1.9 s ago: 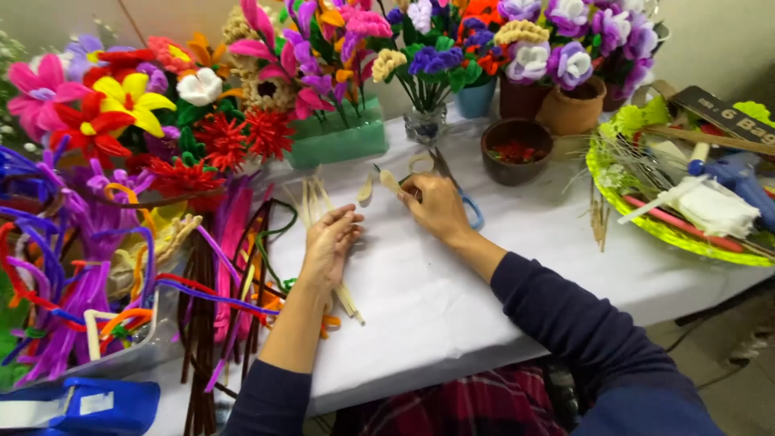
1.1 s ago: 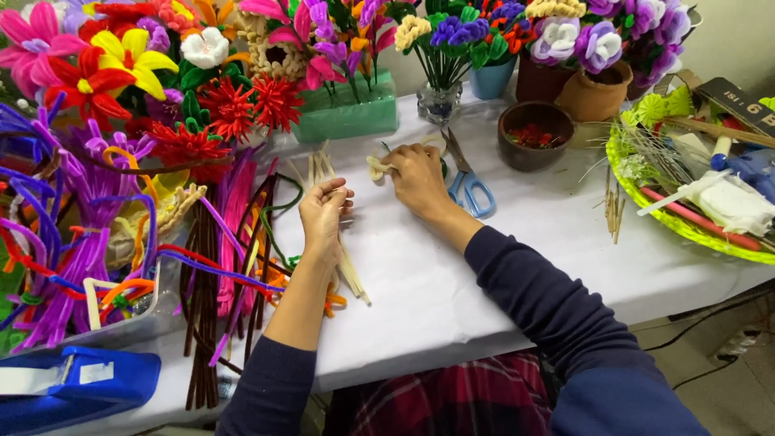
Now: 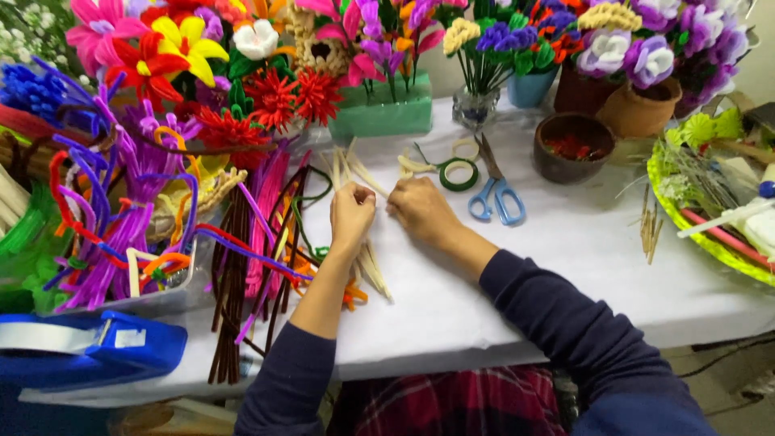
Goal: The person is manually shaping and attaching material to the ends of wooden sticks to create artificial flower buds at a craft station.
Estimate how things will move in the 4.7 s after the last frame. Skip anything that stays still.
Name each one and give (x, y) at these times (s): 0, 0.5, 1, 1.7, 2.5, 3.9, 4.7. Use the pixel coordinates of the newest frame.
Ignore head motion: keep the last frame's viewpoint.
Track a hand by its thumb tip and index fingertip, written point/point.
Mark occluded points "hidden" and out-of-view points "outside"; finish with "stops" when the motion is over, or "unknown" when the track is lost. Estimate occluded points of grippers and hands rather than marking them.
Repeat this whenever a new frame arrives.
cream pipe cleaner: (368, 176) (367, 179) (375, 169) (412, 194) (409, 208) (413, 191) (381, 180)
cream pipe cleaner: hidden hidden (443, 239) (443, 239) (443, 239) (443, 239) (427, 208)
left hand: (372, 198)/(373, 196) (388, 180)/(390, 173) (388, 181)/(395, 170) (417, 196)/(417, 195) (409, 191)/(422, 198) (418, 195)/(420, 192) (385, 182)/(389, 183)
right hand: (388, 208)/(393, 209) (400, 214)/(397, 202) (409, 204)/(406, 195) (409, 190)/(409, 174) (415, 192)/(406, 190) (418, 177)/(413, 173) (430, 202)/(434, 205)

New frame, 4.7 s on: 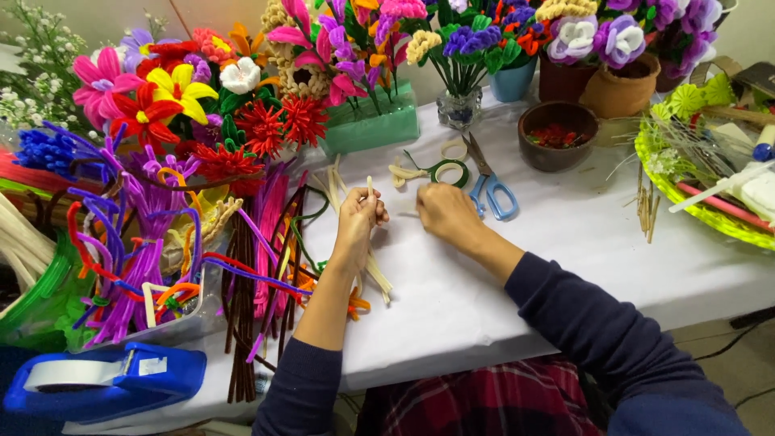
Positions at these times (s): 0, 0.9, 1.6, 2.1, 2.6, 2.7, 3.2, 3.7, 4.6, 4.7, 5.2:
cream pipe cleaner: (371, 193) (383, 205) (381, 206) (389, 208) (392, 207) (388, 202) (391, 196) (397, 205) (399, 222) (397, 220) (387, 212)
cream pipe cleaner: (412, 214) (394, 184) (399, 203) (402, 211) (403, 205) (401, 200) (406, 199) (413, 217) (414, 218) (410, 217) (409, 208)
left hand: (373, 194)/(377, 194) (398, 202)/(405, 209) (399, 206)/(407, 209) (407, 211)/(413, 217) (411, 213)/(416, 215) (405, 203)/(412, 209) (390, 198)/(389, 193) (398, 201)/(398, 197) (402, 210)/(399, 206) (405, 211)/(403, 208) (392, 207)/(392, 204)
right hand: (420, 208)/(425, 210) (396, 196)/(390, 177) (401, 194)/(396, 196) (407, 197)/(402, 206) (401, 192)/(407, 206) (401, 185)/(403, 197) (407, 177)/(410, 167) (400, 202)/(401, 195) (403, 204)/(400, 201) (403, 203)/(399, 200) (408, 201)/(409, 180)

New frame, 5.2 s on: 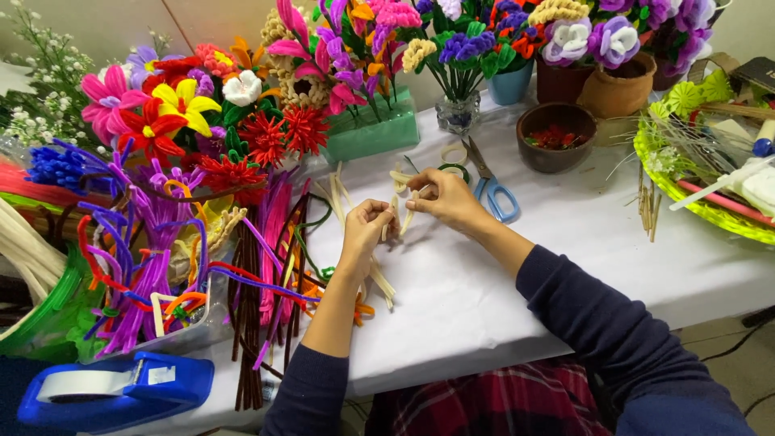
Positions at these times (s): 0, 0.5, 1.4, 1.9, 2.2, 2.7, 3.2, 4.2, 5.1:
cream pipe cleaner: (389, 218) (393, 215) (394, 222) (394, 221) (394, 227) (402, 187) (400, 190) (403, 194) (405, 218)
cream pipe cleaner: (409, 213) (414, 203) (398, 211) (399, 209) (397, 220) (409, 177) (407, 195) (411, 182) (401, 200)
left hand: (394, 212)/(394, 209) (395, 214)/(392, 209) (400, 212)/(396, 211) (399, 211)/(398, 208) (400, 205)/(403, 205) (397, 199)/(402, 202) (392, 201)/(398, 205) (400, 206)/(404, 209) (414, 211)/(408, 206)
right hand: (409, 206)/(410, 186) (404, 185)/(408, 180) (399, 211)/(400, 214) (410, 188)/(402, 194) (400, 199)/(395, 201) (396, 190)/(399, 188) (391, 203)/(389, 198) (403, 198)/(396, 202) (405, 207)/(398, 203)

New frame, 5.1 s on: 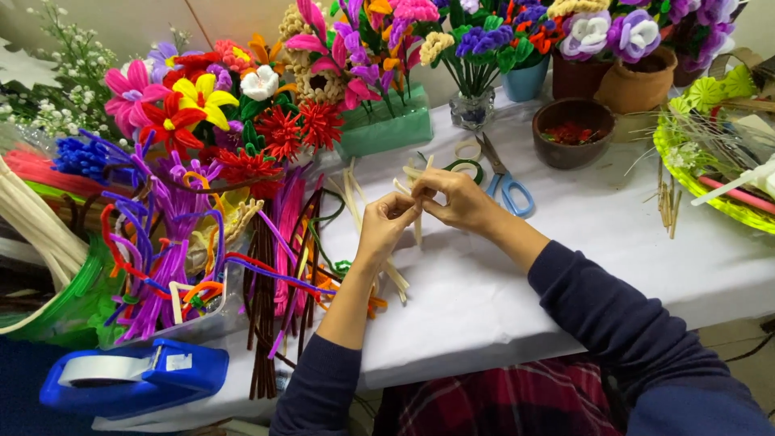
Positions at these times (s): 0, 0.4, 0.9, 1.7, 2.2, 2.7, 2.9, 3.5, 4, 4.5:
cream pipe cleaner: (414, 194) (404, 199) (393, 196) (420, 184) (419, 184) (411, 196) (413, 195) (414, 204) stops
left hand: (427, 206)/(421, 201) (422, 208)/(417, 205) (412, 203)/(409, 198) (405, 193)/(413, 190) (411, 195)/(414, 200) (408, 193)/(409, 203) (405, 191)/(407, 201) (407, 197)/(417, 201) (408, 196)/(417, 201) (419, 198)/(428, 199)
right hand: (418, 201)/(412, 196) (416, 203)/(412, 202) (407, 217)/(403, 202) (417, 201)/(406, 197) (414, 197)/(408, 197) (414, 194)/(413, 193) (417, 198)/(419, 196) (417, 198)/(415, 196) (413, 194)/(416, 197) (414, 190)/(416, 194)

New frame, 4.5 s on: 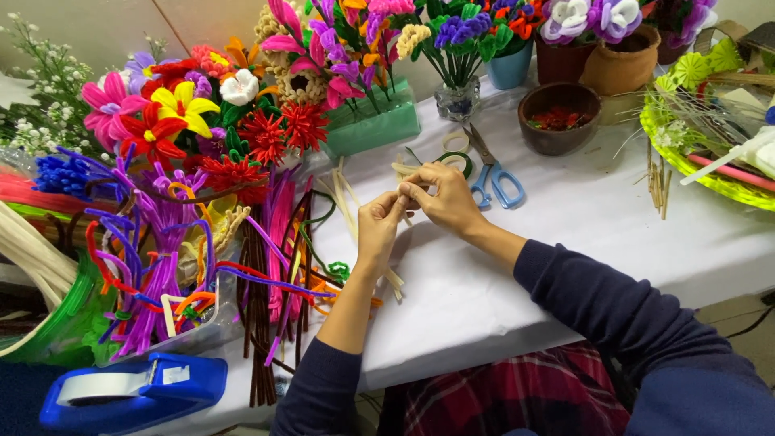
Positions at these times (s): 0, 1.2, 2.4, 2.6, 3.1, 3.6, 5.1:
cream pipe cleaner: (403, 203) (402, 205) (402, 196) (404, 197) (407, 191) (409, 193) (391, 189)
cream pipe cleaner: (403, 200) (401, 198) (404, 192) (404, 193) (407, 188) (409, 190) (388, 185)
left hand: (407, 193)/(416, 193) (403, 194)/(411, 192) (395, 186)/(412, 204) (403, 189)/(415, 207) (410, 192)/(417, 214) (413, 195)/(417, 217) (393, 187)/(394, 180)
right hand: (401, 186)/(402, 189) (406, 193)/(401, 184) (404, 184)/(406, 187) (400, 189)/(402, 191) (406, 184)/(409, 188) (410, 182)/(411, 188) (395, 204)/(396, 194)

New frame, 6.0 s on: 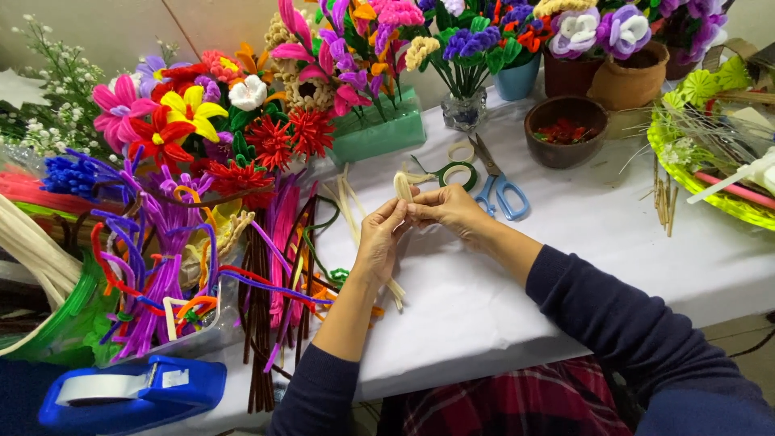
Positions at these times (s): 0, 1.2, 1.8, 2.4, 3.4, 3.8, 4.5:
cream pipe cleaner: (403, 189) (419, 201) (397, 185) (390, 196) (388, 197) (388, 192) (388, 190)
cream pipe cleaner: (402, 185) (419, 198) (397, 182) (388, 194) (386, 195) (386, 190) (386, 189)
left hand: (407, 199)/(415, 189) (419, 211)/(422, 224) (399, 196)/(400, 194) (408, 203)/(402, 198) (407, 197)/(402, 190) (404, 194)/(403, 192) (400, 194)/(400, 187)
right hand: (407, 210)/(403, 205) (412, 189)/(417, 196) (410, 190)/(414, 185) (407, 207)/(400, 195) (409, 209)/(411, 191) (404, 205)/(406, 190) (408, 199)/(407, 189)

